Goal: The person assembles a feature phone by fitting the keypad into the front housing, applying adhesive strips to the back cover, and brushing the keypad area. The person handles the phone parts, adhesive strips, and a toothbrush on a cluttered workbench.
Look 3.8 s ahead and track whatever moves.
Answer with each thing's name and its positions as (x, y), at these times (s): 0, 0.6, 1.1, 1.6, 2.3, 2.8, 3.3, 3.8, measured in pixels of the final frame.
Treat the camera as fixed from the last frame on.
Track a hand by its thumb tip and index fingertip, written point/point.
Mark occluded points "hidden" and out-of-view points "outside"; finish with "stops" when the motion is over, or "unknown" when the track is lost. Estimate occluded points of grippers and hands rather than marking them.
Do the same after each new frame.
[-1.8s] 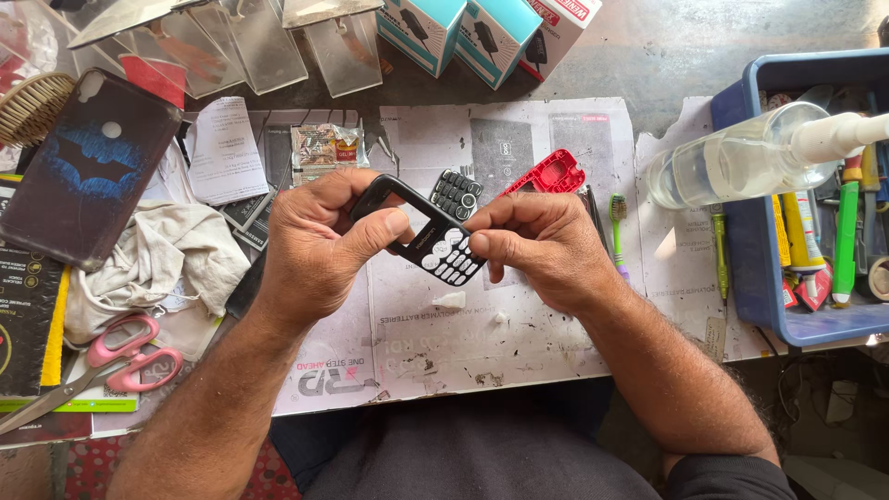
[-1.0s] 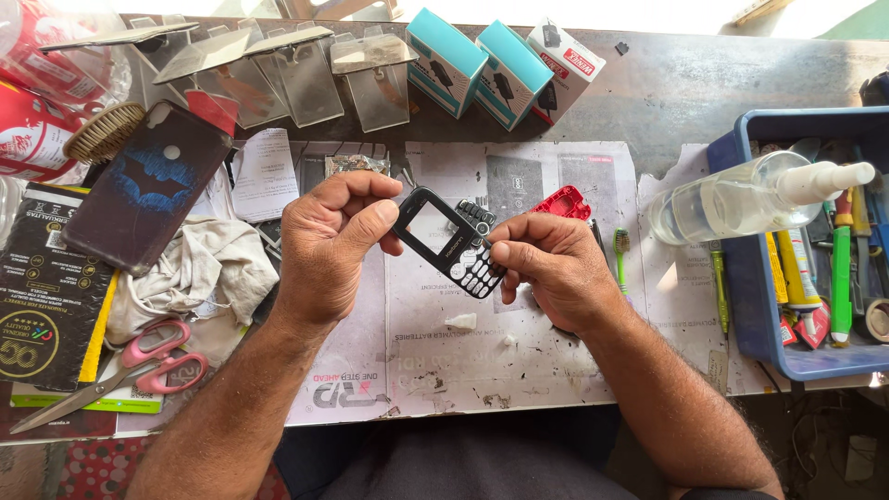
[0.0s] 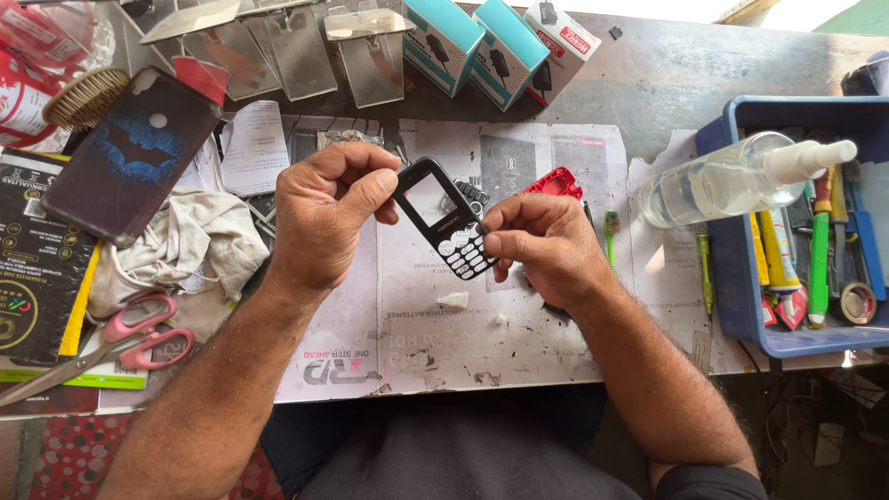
black phone front housing: (443, 218) (441, 221) (446, 221) (444, 219) (443, 219) (440, 227) (441, 242) (438, 242)
left hand: (390, 176)/(395, 166) (391, 183)/(394, 171) (420, 234)/(423, 183) (427, 241)/(419, 195) (434, 234)/(425, 197) (426, 230)/(413, 219) (421, 244)/(406, 254) (420, 244)/(403, 253)
right hand: (493, 241)/(486, 232) (487, 244)/(477, 234) (494, 232)/(482, 221) (497, 232)/(481, 219) (497, 232)/(480, 221) (536, 221)/(503, 210) (511, 210)/(505, 231) (507, 214)/(506, 235)

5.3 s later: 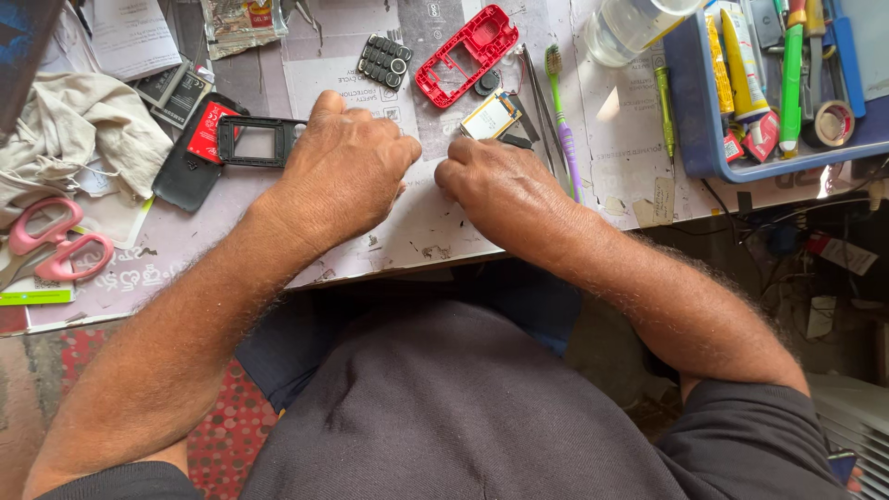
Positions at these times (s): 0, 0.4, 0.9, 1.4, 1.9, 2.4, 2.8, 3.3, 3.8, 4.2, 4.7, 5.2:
white tapered plastic glue nozzle: hidden hidden hidden (425, 140) (429, 135) (427, 146) (425, 135) (426, 137) (421, 132) (419, 130) (418, 123) (426, 130)
small white plastic cap: hidden (480, 151) (484, 156) (469, 144) (453, 137) (444, 148) hidden hidden hidden hidden hidden hidden
left hand: (398, 180)/(402, 165) (401, 180)/(388, 160) (407, 181)/(395, 171) (413, 127)/(417, 124) (413, 132)/(412, 128) (421, 146)/(412, 140) (416, 134)/(410, 131) (423, 144)/(411, 137) (410, 131)/(404, 126) (415, 134)/(408, 123) (408, 118)/(402, 114) (422, 134)/(410, 125)
right hand: (460, 190)/(457, 189) (482, 155)/(470, 139) (493, 155)/(485, 144) (480, 151)/(474, 132) (464, 152)/(467, 127) (452, 167)/(456, 147) (445, 159)/(447, 122) (432, 156)/(436, 135) (445, 153)/(443, 120) (435, 149)/(444, 123) (432, 144)/(438, 115) (446, 120)/(452, 123)

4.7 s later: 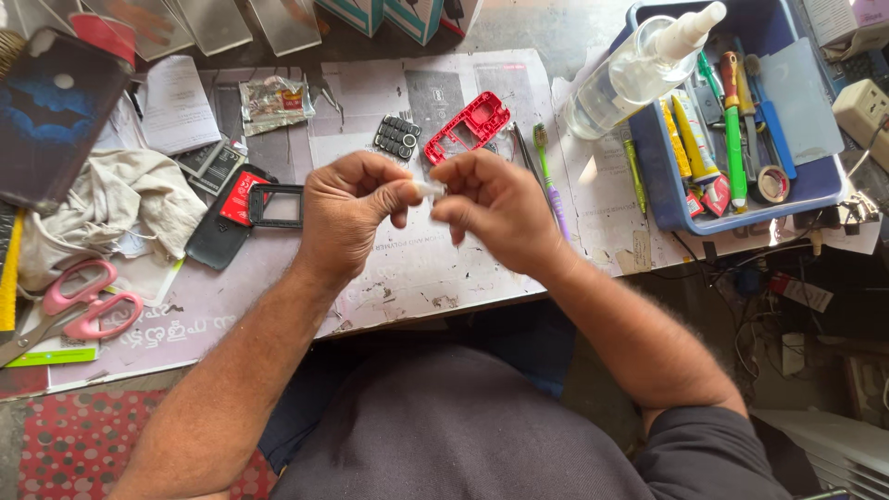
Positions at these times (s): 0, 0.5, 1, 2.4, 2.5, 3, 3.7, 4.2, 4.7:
small shiny plastic packet: (276, 101) (276, 101) (276, 101) (276, 101) (276, 101) (295, 111) (324, 125) stops
white tapered plastic glue nozzle: (425, 189) (431, 193) (445, 185) (441, 239) (439, 240) (437, 239) hidden hidden hidden
left hand: (414, 184)/(408, 180) (425, 197)/(415, 189) (425, 190)/(421, 170) (221, 151)/(199, 118) (256, 152)/(240, 114) (276, 115)/(284, 92) (310, 129)/(321, 133) (321, 124)/(327, 121) (327, 118)/(334, 110)
right hand: (435, 205)/(439, 181) (446, 185)/(450, 188) (445, 193)/(443, 170) (439, 251)/(439, 218) (439, 252)/(439, 219) (441, 252)/(446, 224) (348, 135)/(344, 127) (345, 122)/(337, 114) (346, 111)/(339, 101)

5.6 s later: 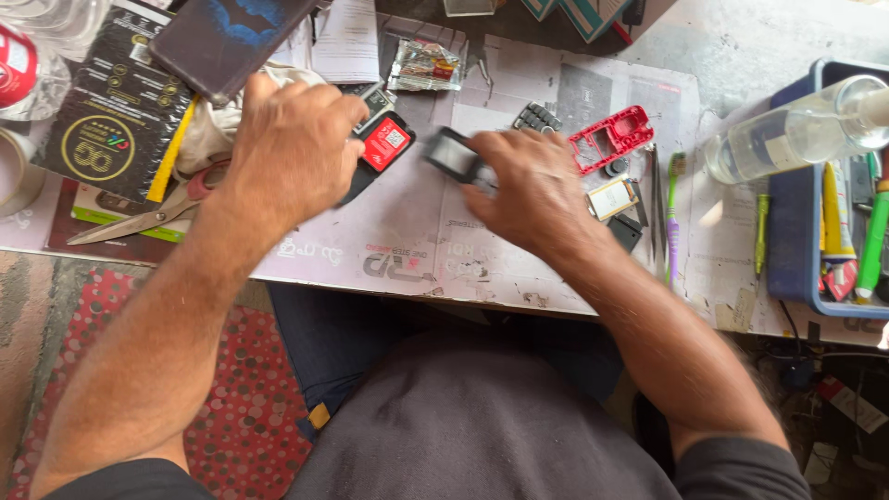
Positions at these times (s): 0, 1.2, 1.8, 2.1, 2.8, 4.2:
black phone back cover: (364, 169) (330, 167) (358, 161) (377, 171) (379, 158) (453, 191)
red phone battery: (385, 143) (395, 133) (443, 225) stops
left hand: (359, 145)/(359, 117) (359, 203)/(345, 177) (372, 197)/(352, 158) (384, 206)/(365, 151) (331, 218)/(322, 183) (446, 180)/(440, 170)
right hand: (473, 191)/(475, 148) (407, 158)/(425, 96) (439, 254)/(449, 200) (432, 172)/(451, 136) (442, 146)/(452, 140) (474, 175)/(470, 156)

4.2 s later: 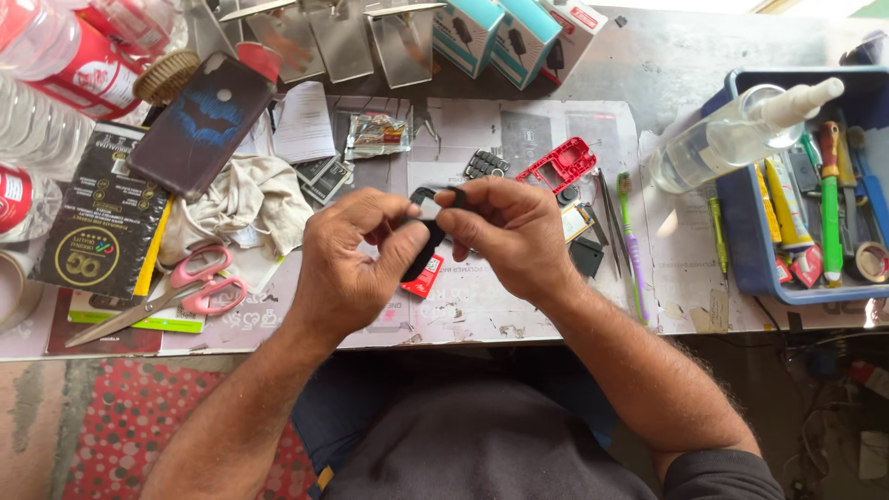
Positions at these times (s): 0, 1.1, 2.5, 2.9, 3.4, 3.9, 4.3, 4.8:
black phone back cover: (425, 233) (486, 281) (502, 285) stops
white tapered plastic glue nozzle: hidden hidden hidden hidden hidden (512, 177) (547, 283) (543, 284)
left hand: (418, 225)/(412, 216) (390, 205)/(376, 185) (387, 154)/(388, 120) (390, 151)/(389, 115) (401, 157)/(409, 115) unknown
right hand: (445, 216)/(440, 200) (491, 250)/(494, 231) (402, 130)/(398, 116) (401, 136)/(393, 117) (403, 140)/(405, 132) (526, 186)/(534, 176) (560, 292)/(563, 280) (559, 293)/(560, 280)

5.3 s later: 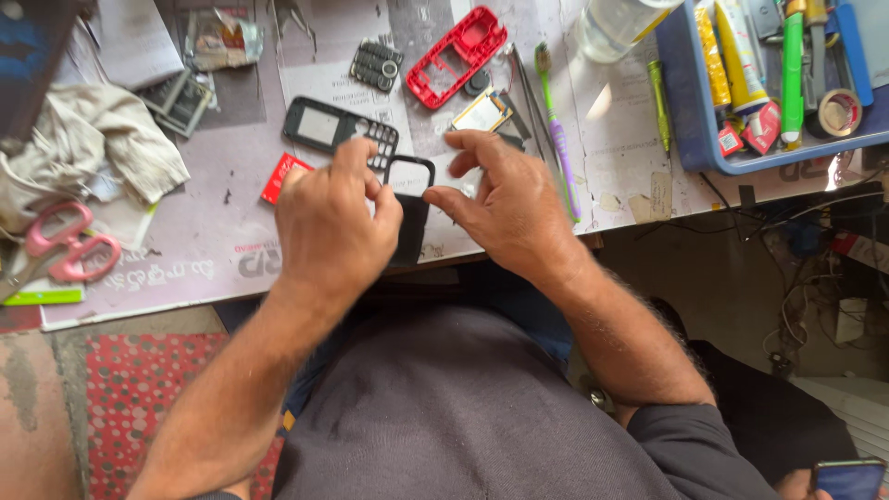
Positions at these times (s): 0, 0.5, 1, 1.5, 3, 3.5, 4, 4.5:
black phone back cover: (406, 208) (428, 194) (420, 165) (414, 166) hidden (407, 175) (389, 208) (400, 255)
white tapered plastic glue nozzle: hidden hidden hidden hidden (536, 159) (572, 173) (524, 173) (504, 191)
left hand: (384, 186)/(376, 150) (426, 220)/(418, 196) (409, 229)/(407, 207) (415, 229)/(418, 216) (474, 160)/(455, 169) (438, 197)/(422, 146) (408, 223)/(389, 192) (392, 212)/(433, 215)
right hand: (436, 198)/(450, 154) (452, 210)/(462, 190) (451, 221)/(458, 205) (440, 231)/(447, 214) (539, 170)/(548, 155) (574, 184)/(574, 169) (529, 188)/(528, 172) (522, 208)/(522, 181)

